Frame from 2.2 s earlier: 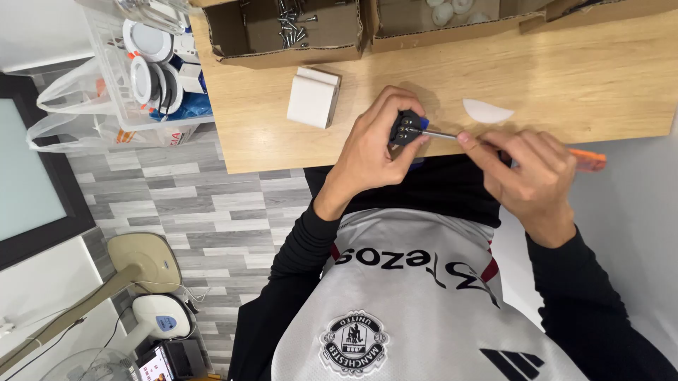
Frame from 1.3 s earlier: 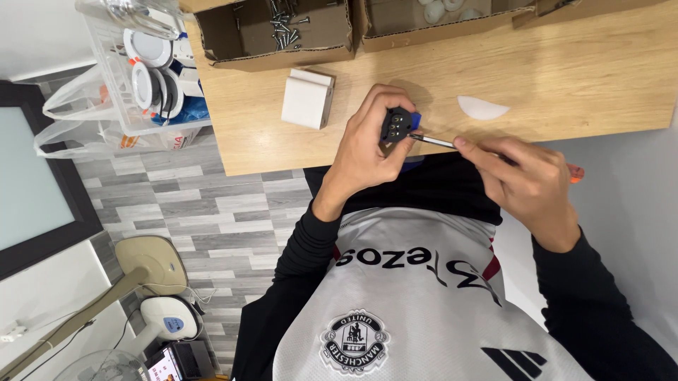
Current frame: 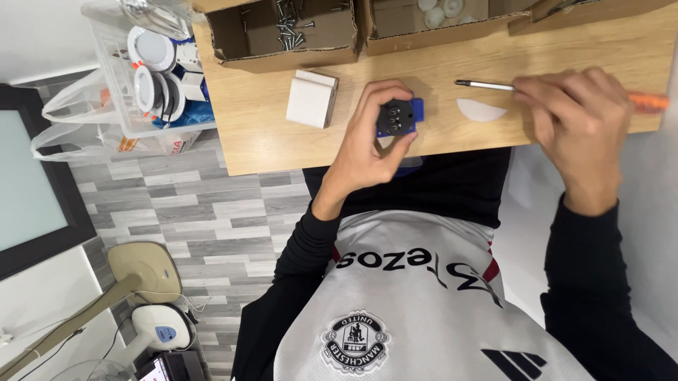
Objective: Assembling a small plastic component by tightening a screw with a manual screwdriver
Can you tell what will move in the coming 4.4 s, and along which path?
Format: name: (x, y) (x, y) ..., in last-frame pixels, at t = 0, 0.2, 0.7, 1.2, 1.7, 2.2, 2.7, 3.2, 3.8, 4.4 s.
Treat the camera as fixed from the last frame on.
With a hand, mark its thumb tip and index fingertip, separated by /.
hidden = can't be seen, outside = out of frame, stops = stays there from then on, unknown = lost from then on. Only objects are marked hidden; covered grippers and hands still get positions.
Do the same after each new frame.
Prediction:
blue and black round socket with flip lid: (398, 116) (402, 121) (417, 112) (417, 110) (435, 120) (440, 121) (441, 121) (437, 130) (433, 121) (428, 105)
orange-handled screwdriver: (561, 93) (549, 80) (539, 77) stops
left hand: (415, 135)/(408, 96) (424, 139)/(404, 101) (402, 99)/(431, 93) (394, 92)/(430, 87) (404, 95)/(433, 106) (416, 93)/(442, 119) (417, 95)/(444, 118) (417, 98)/(445, 114) (419, 108)/(440, 105) (445, 120)/(444, 77)
right hand: (527, 80)/(519, 85) (512, 68)/(506, 77) (485, 76)/(492, 72) (408, 133)/(433, 79) (451, 142)/(449, 102) (495, 92)/(478, 99) (495, 107)/(477, 102) (433, 157)/(453, 107) (425, 139)/(446, 96) (444, 101)/(447, 74)

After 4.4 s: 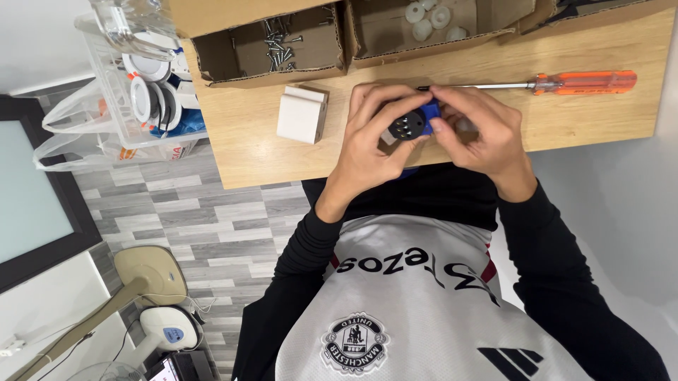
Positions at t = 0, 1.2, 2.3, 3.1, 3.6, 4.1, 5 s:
blue and black round socket with flip lid: (414, 121) (419, 117) (417, 119) (414, 120) (328, 76) hidden hidden
white square plastic housing: (302, 114) (302, 114) (302, 114) (302, 114) (302, 114) (302, 114) (349, 117)
left hand: (432, 135)/(428, 94) (419, 135)/(416, 95) (426, 138)/(410, 85) (420, 143)/(409, 95) (366, 84)/(346, 49) unknown
right hand: (431, 116)/(433, 89) (435, 124)/(441, 97) (435, 123)/(435, 115) (433, 125)/(430, 124) (440, 131)/(440, 121) (437, 128)/(434, 123) (423, 133)/(419, 114)

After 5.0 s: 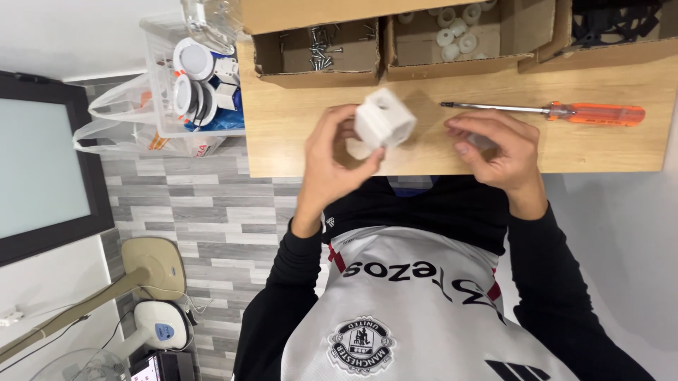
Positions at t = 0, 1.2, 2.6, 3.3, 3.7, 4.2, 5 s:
white square plastic housing: (383, 120) (441, 142) (447, 137) stops
thin white half-round plastic piece: (480, 141) hidden (476, 120) hidden hidden hidden hidden
left hand: (384, 150)/(361, 108) (449, 175)/(426, 107) (441, 162)/(435, 117) stops
right hand: (450, 139)/(448, 123) (443, 168)/(470, 114) (479, 118)/(480, 116) (466, 113)/(462, 112) stops

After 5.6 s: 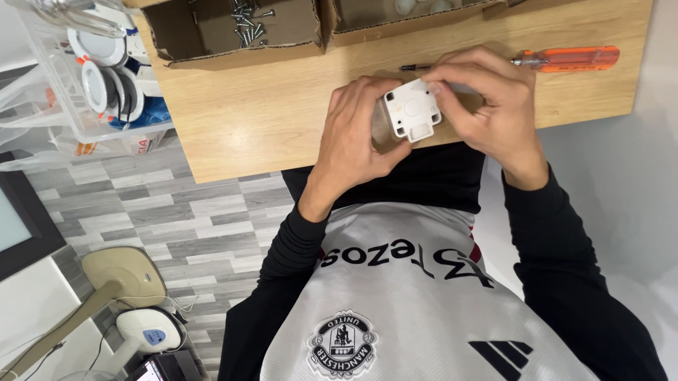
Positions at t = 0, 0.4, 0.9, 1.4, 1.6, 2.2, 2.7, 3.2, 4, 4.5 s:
right hand: (430, 77)/(428, 75) (433, 78)/(431, 75) (434, 79)/(431, 79) (432, 80)/(430, 78) (431, 81)/(429, 80) (407, 110)/(401, 113) (406, 112)/(399, 113) (403, 111)/(397, 113) (401, 114)/(399, 113) (417, 111)/(416, 104)

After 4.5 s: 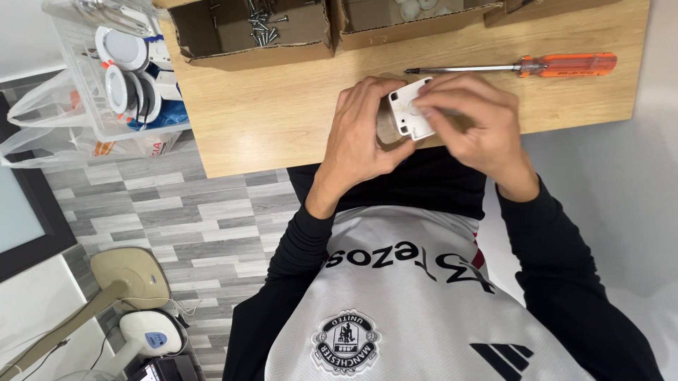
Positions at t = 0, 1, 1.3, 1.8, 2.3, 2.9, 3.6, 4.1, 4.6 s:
white square plastic housing: (412, 109) (416, 109) (416, 108) (435, 113) hidden hidden hidden hidden hidden
thin white half-round plastic piece: hidden hidden hidden (498, 108) (494, 115) (454, 109) (463, 99) (434, 107) hidden
white socket box with blue lid: hidden hidden hidden hidden hidden hidden hidden (16, 206) (189, 88)
left hand: (418, 138)/(402, 89) (419, 140)/(405, 89) (421, 139)/(407, 84) (444, 148)/(436, 77) unknown
right hand: (422, 109)/(420, 101) (437, 101)/(432, 99) (439, 99)/(435, 99) (473, 99)/(471, 93) (473, 107)/(467, 103) (440, 96)/(440, 95) (459, 88)/(457, 85) (429, 100)/(431, 105) (429, 98)/(434, 110)

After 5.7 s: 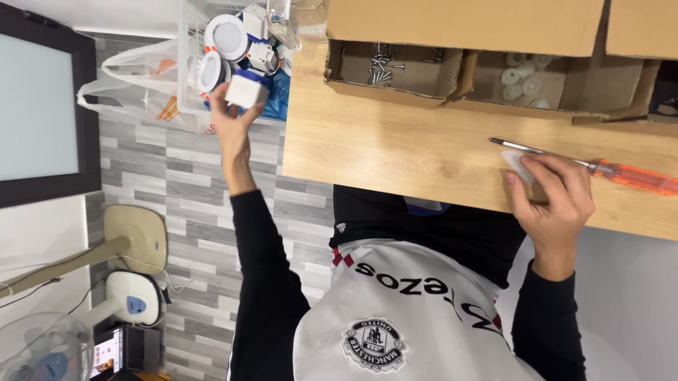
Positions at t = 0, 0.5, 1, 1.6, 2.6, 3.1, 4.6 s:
thin white half-round plastic piece: (517, 163) (532, 159) stops
white socket box with blue lid: (246, 90) (367, 154) (483, 172) (483, 170) (483, 170) (483, 169) (477, 170)
small white round screw cap: hidden hidden (466, 168) (466, 167) (466, 167) (469, 165) (471, 132)
left hand: (264, 108)/(230, 84) (365, 180)/(360, 139) (459, 191)/(489, 162) (480, 178)/(487, 168) (486, 187)/(483, 156) (486, 181)/(490, 154) (467, 141)/(479, 130)
right hand: (514, 166)/(525, 163) (502, 176)/(515, 162) (468, 186)/(494, 147) (466, 185)/(488, 150) (465, 180)/(490, 150) (466, 181)/(489, 151) (460, 191)/(491, 150)

